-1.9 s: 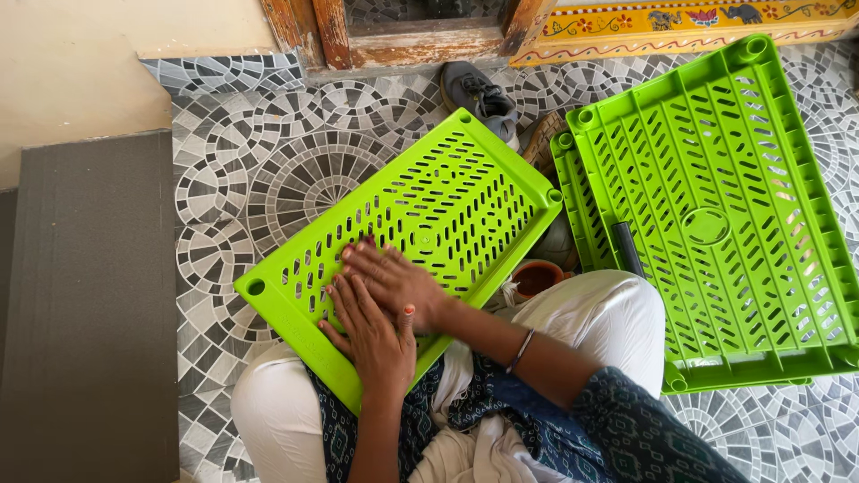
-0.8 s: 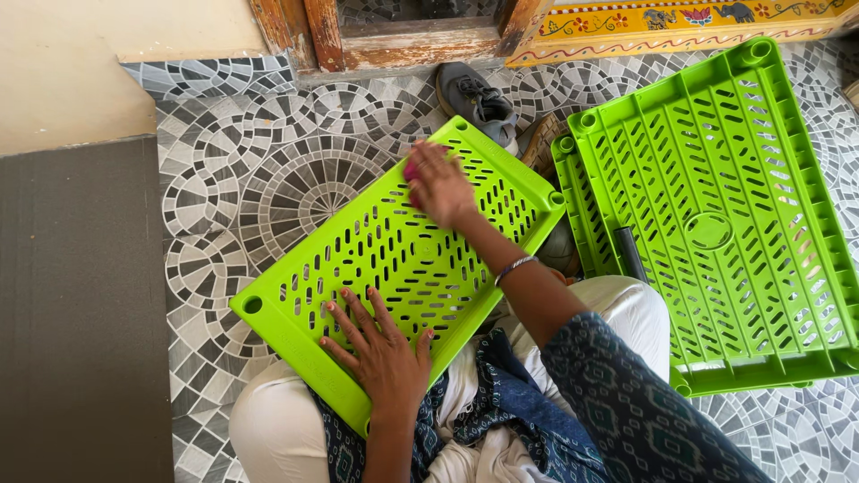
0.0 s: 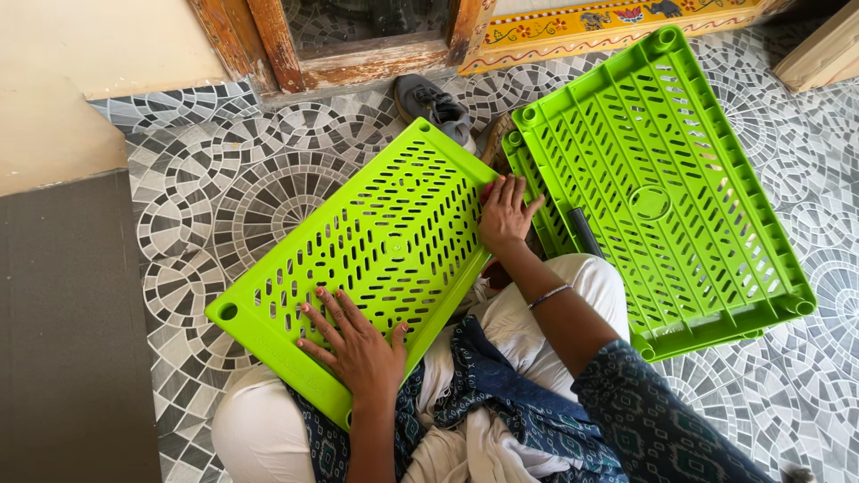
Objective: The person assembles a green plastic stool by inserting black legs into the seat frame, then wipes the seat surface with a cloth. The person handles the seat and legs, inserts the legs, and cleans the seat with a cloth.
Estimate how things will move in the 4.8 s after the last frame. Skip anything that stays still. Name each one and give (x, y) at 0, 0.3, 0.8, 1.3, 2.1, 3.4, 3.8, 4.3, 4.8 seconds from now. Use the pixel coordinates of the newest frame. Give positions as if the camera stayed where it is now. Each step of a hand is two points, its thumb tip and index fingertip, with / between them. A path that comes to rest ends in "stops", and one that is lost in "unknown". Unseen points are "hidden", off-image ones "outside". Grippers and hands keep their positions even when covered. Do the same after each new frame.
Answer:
green perforated plastic panel: (377, 260) (382, 263) (380, 262) (385, 262) (394, 275) (355, 285) (356, 286) (345, 287) (348, 284)
magenta cloth: (487, 193) (509, 195) (508, 235) (449, 265) (464, 283) (383, 282) (306, 403) (265, 348) (267, 339)
left hand: (404, 325)/(333, 293) (404, 324)/(334, 293) (404, 326)/(334, 294) (404, 329)/(346, 294) (593, 344)/(600, 316) (258, 319)/(287, 300) (221, 341)/(264, 305) (187, 371)/(237, 318) (209, 358)/(243, 312)
right hand: (488, 209)/(502, 176) (495, 222)/(510, 195) (502, 210)/(513, 188) (439, 291)/(432, 258) (448, 281)/(412, 243) (400, 312)/(377, 291) (321, 436)/(307, 415) (275, 368)/(250, 319) (276, 361)/(250, 320)

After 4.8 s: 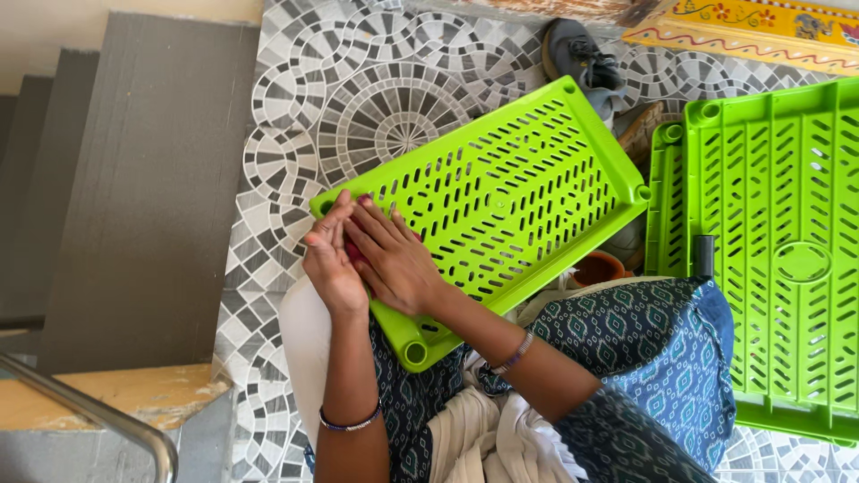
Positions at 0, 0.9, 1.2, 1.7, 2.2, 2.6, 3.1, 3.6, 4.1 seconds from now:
green perforated plastic panel: (478, 215) (481, 218) (488, 210) (488, 210) (488, 210) (490, 209) (494, 208) (495, 207) (486, 203)
magenta cloth: (354, 241) (508, 165) (409, 227) (558, 178) (460, 286) (561, 234) (526, 315) (628, 248) (572, 182)
left hand: (309, 239)/(345, 207) (424, 234)/(377, 195) (426, 233)/(380, 193) stops
right hand: (356, 265)/(345, 217) (498, 179)/(510, 145) (404, 297)/(391, 241) (540, 181)/(574, 148) (417, 342)/(400, 298) (559, 240)/(557, 235) (473, 325)/(459, 309) (574, 253)/(567, 247) (547, 185)/(587, 159)

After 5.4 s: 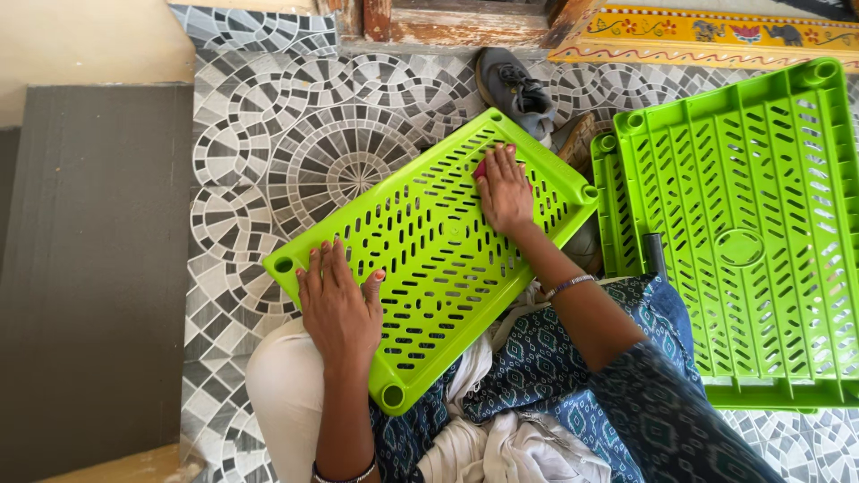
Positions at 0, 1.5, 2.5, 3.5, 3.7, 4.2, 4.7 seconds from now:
green perforated plastic panel: (435, 247) (454, 252) (425, 298) (411, 315) stops
magenta cloth: (482, 170) (616, 192) (596, 226) (334, 339) (440, 232) (369, 319) (522, 264)
left hand: (380, 268)/(335, 242) (452, 311)/(451, 298) (343, 231)/(333, 214) (343, 240)/(335, 242) (345, 240)/(335, 245) (337, 248)/(335, 242) (338, 247)/(335, 246)
right hand: (480, 178)/(489, 149) (630, 179)/(621, 155) (608, 227)/(585, 206) (345, 359)/(322, 324) (442, 243)/(438, 206) (380, 416)/(357, 352) (510, 274)/(534, 241)

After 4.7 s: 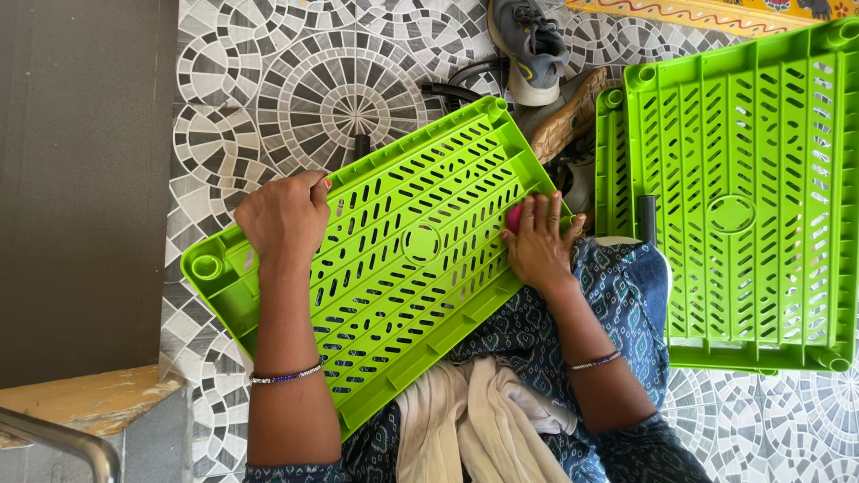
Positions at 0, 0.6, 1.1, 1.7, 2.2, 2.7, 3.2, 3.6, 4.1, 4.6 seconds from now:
magenta cloth: (517, 217) (426, 318) (350, 394) (393, 311) (341, 257) (290, 204) (441, 133) (375, 162) (454, 129) (305, 308)
left hand: (322, 180)/(319, 179) (327, 176)/(320, 180) (326, 182)/(323, 169) (277, 152)/(287, 145) (222, 159)/(246, 153) (244, 155)/(266, 156) (293, 162)/(298, 171) (349, 168)/(330, 169) (342, 163)/(334, 166) (286, 168)/(319, 166)
right hand: (503, 227)/(532, 195) (424, 326)/(438, 331) (357, 357)/(339, 341) (413, 314)/(372, 300) (321, 343)/(277, 321) (313, 219)/(290, 201) (453, 138)/(437, 134) (369, 200)/(350, 186) (465, 141)/(452, 123) (331, 344)/(311, 325)

